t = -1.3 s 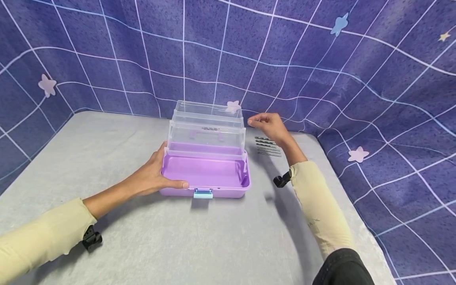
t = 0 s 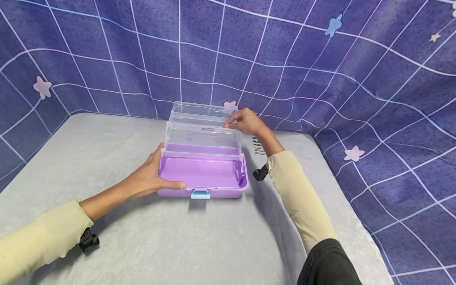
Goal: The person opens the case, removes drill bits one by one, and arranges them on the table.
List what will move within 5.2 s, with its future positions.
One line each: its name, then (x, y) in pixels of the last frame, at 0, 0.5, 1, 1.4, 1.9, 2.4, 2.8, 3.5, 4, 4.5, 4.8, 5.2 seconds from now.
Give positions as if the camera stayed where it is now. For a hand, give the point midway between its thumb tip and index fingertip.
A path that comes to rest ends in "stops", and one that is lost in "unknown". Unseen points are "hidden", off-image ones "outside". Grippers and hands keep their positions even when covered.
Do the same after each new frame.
dark metal twist drill bit: (214, 129) (218, 123) (222, 122) (230, 123) (240, 126) (251, 130) (257, 135) (266, 155) stops
right hand: (221, 126) (225, 124) (230, 123) (238, 124) (248, 128) (257, 132) (263, 137) (271, 156) (272, 158) (270, 158) (271, 157) (264, 149)

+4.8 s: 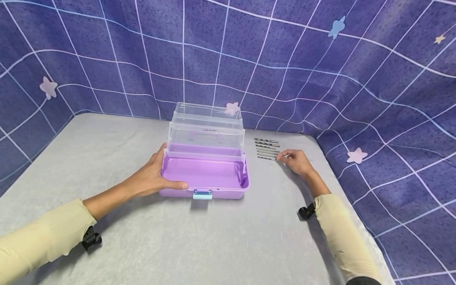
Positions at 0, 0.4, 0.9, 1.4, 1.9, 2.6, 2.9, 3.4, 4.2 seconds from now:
thin metal twist drill bit: (212, 131) (212, 131) (212, 131) (212, 131) (212, 131) (216, 129) (221, 124) (245, 116) (268, 145)
right hand: (273, 158) (266, 150) (248, 135) (233, 123) (221, 125) (222, 127) (227, 125) (250, 120) (272, 148)

